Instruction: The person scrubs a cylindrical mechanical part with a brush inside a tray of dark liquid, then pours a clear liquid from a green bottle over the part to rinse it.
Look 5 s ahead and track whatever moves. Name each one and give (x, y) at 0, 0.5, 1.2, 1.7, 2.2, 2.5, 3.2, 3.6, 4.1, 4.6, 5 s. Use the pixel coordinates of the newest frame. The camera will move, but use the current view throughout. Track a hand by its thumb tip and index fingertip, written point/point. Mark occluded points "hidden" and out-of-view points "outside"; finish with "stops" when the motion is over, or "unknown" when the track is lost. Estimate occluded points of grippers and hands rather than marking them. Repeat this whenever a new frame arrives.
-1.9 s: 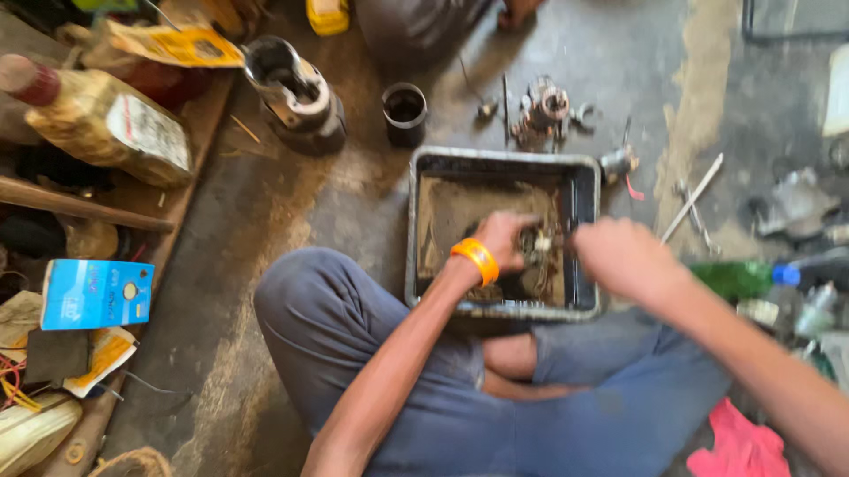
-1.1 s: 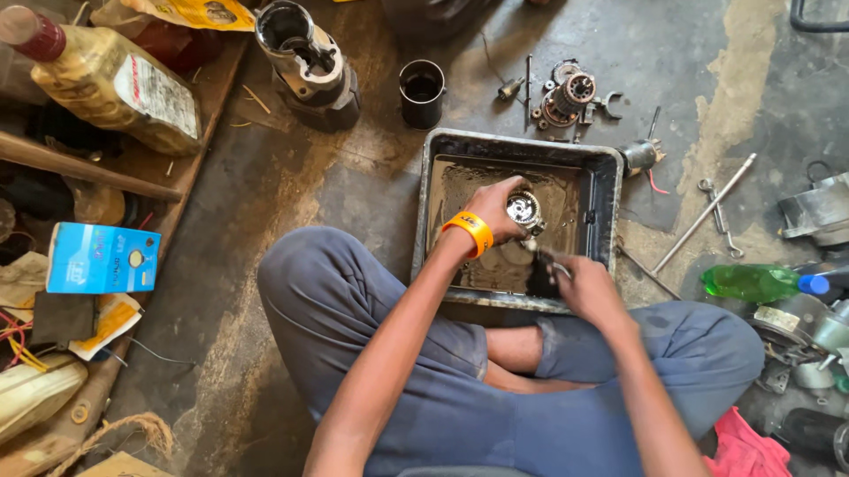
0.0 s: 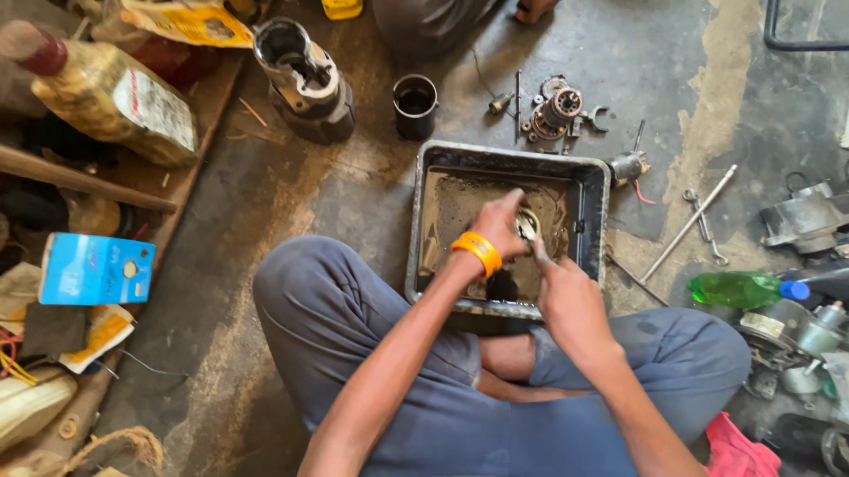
cylindrical metal gear assembly: (524, 227) (528, 237) (523, 238) (520, 241) (514, 248) (517, 244) (517, 240) (521, 238) (526, 226) (523, 232) (530, 237)
toothbrush with white bristles: (539, 250) (543, 254) (545, 261) (544, 258) (538, 260) (540, 249) (539, 279) (584, 249) (542, 240) (538, 239) (548, 259)
left hand: (534, 238)/(522, 200) (532, 247)/(527, 198) (521, 248)/(529, 215) (518, 250)/(535, 220) (507, 253)/(534, 235) (503, 255)/(530, 230) (508, 258)/(532, 222) (515, 257)/(535, 216) (530, 245)/(513, 194) (515, 245)/(527, 198) (524, 254)/(527, 195)
right hand: (552, 274)/(538, 240) (554, 273)/(542, 265) (560, 282)/(546, 254) (565, 278)/(545, 254) (556, 278)/(531, 251) (557, 273)/(529, 247) (553, 293)/(546, 289) (599, 278)/(588, 256) (553, 270)/(545, 244) (561, 270)/(540, 242) (555, 278)/(543, 258)

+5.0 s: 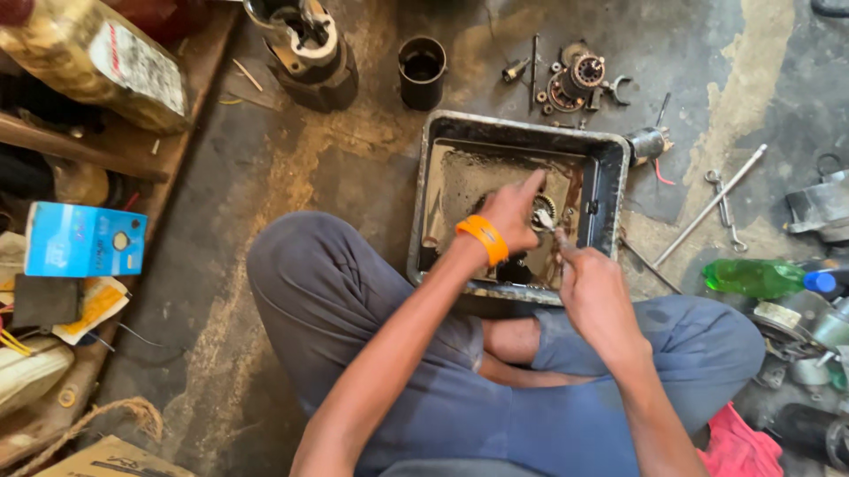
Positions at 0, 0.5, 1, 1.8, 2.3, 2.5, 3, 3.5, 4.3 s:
cylindrical metal gear assembly: (541, 213) (544, 216) (545, 215) (539, 215) (528, 225) (531, 223) (531, 228) (523, 213) (523, 213)
toothbrush with white bristles: (560, 238) (558, 232) (561, 227) (550, 245) (550, 244) (561, 232) (551, 238) (585, 264) (569, 260)
left hand: (534, 231)/(540, 167) (541, 231)/(541, 180) (537, 240)/(547, 181) (532, 231)/(544, 169) (520, 236)/(545, 208) (517, 233)/(546, 208) (516, 238)/(545, 205) (509, 223)/(536, 184) (508, 224)/(536, 179)
right hand: (566, 259)/(554, 237) (566, 253)/(556, 224) (569, 257)/(560, 242) (552, 261)/(553, 253) (565, 265)/(542, 235) (569, 259)/(557, 229) (572, 254)/(556, 233) (595, 283)/(588, 268) (580, 273)/(578, 267)

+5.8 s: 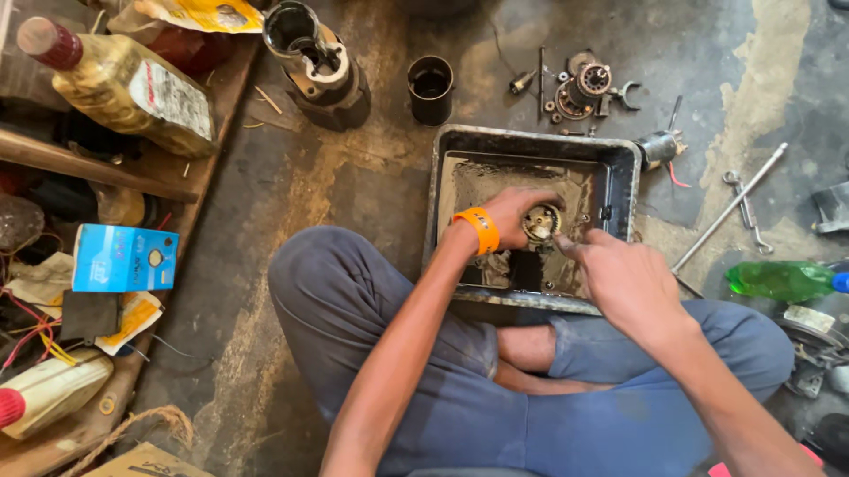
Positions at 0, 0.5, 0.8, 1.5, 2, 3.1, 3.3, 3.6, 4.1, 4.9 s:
cylindrical metal gear assembly: (541, 223) (538, 220) (540, 219) (544, 212) (551, 212) (559, 212) (562, 213) (564, 217) (568, 223) (547, 220)
toothbrush with white bristles: (561, 242) (556, 235) (560, 229) (561, 262) (572, 215) (572, 232) (573, 234) (585, 219) (587, 221) (610, 242)
left hand: (523, 235)/(558, 196) (523, 238)/(556, 203) (528, 233)/(556, 190) (542, 234)/(548, 183) (539, 228)/(548, 181) (560, 226)/(553, 178) (561, 226)/(556, 180) (558, 229)/(563, 185) (553, 234)/(574, 183) (550, 235)/(549, 181)
right hand: (579, 256)/(553, 234) (588, 255)/(555, 230) (580, 245)/(561, 227) (579, 283)/(572, 269) (580, 235)/(572, 215) (588, 255)/(573, 221) (596, 256)/(575, 222) (596, 239)/(580, 211) (606, 243)/(605, 242) (614, 261)/(609, 237)

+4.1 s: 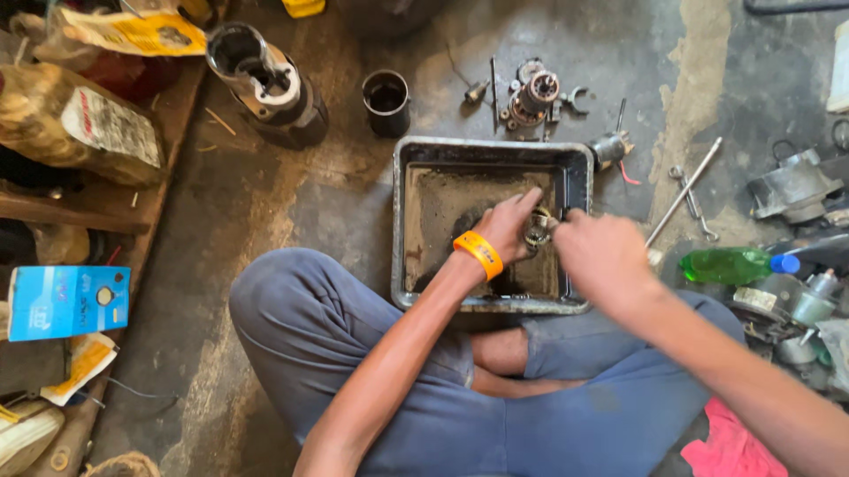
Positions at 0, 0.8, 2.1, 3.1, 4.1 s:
cylindrical metal gear assembly: (537, 228) (517, 226) (528, 226) (495, 199) (508, 221)
toothbrush with white bristles: (554, 225) (578, 243) (554, 233) (535, 271) (550, 231)
left hand: (524, 239)/(539, 189) (521, 240)/(515, 189) (526, 245)/(528, 198) (506, 204)/(495, 165) (503, 219)/(518, 192)
right hand: (574, 245)/(573, 244) (583, 261)/(576, 238) (572, 251)/(559, 240) (544, 282)/(537, 267) (565, 250)/(559, 242)

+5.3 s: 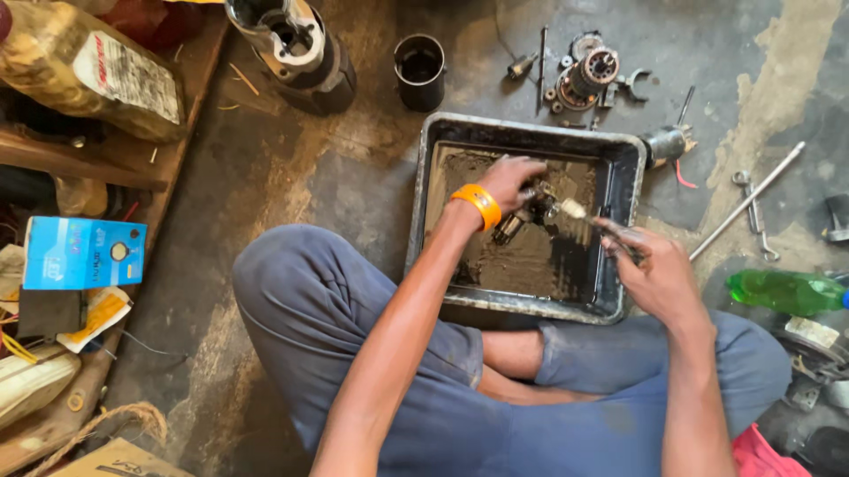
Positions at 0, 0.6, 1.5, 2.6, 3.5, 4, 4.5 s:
cylindrical metal gear assembly: (520, 213) (543, 211) (538, 228) (543, 233) (519, 225) (540, 213) (535, 214)
toothbrush with white bristles: (600, 224) (566, 193) (575, 225) (579, 219) (560, 255) (558, 213) (552, 215)
left hand: (535, 190)/(547, 163) (532, 192)/(536, 179) (537, 189)/(542, 172) (537, 198)/(546, 176) (509, 216)/(512, 177) (529, 206)/(531, 176) (527, 195)/(530, 164)
right hand: (609, 243)/(603, 223) (572, 226)/(566, 208) (580, 238)/(577, 214) (581, 235)/(579, 209) (577, 272)/(565, 260) (566, 238)/(560, 212) (555, 235)/(549, 219)

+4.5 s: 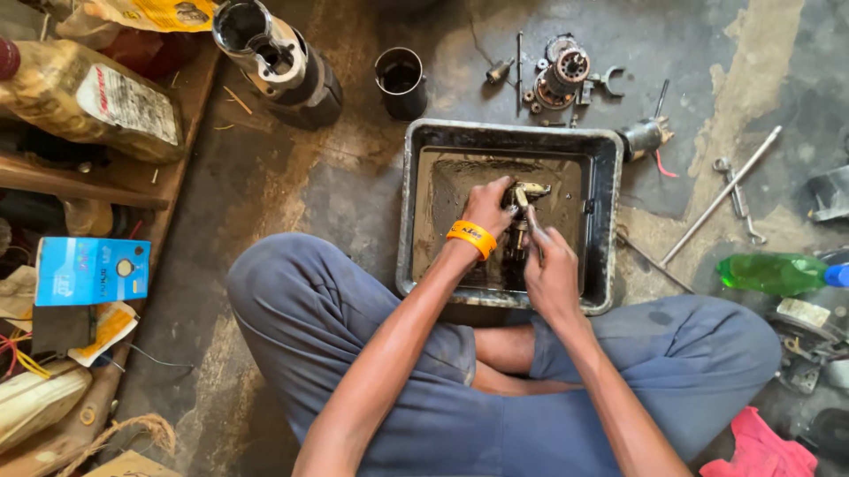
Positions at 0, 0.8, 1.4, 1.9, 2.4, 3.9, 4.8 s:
cylindrical metal gear assembly: (520, 219) (521, 212) (525, 214) (542, 207) (549, 220) (514, 209) (507, 211)
toothbrush with white bristles: (531, 216) (536, 213) (561, 243) (567, 219) (569, 223) (565, 224) (555, 244)
left hand: (511, 200)/(511, 171) (516, 208)/(510, 172) (515, 206)/(516, 184) (534, 212)/(534, 155) (549, 223)/(541, 164) (515, 201)/(514, 163) (492, 194)/(507, 165)
right hand: (535, 235)/(529, 220) (540, 239)/(538, 214) (568, 263)/(564, 239) (578, 240)/(569, 211) (574, 240)/(569, 213) (564, 250)/(571, 227) (566, 261)/(560, 253)

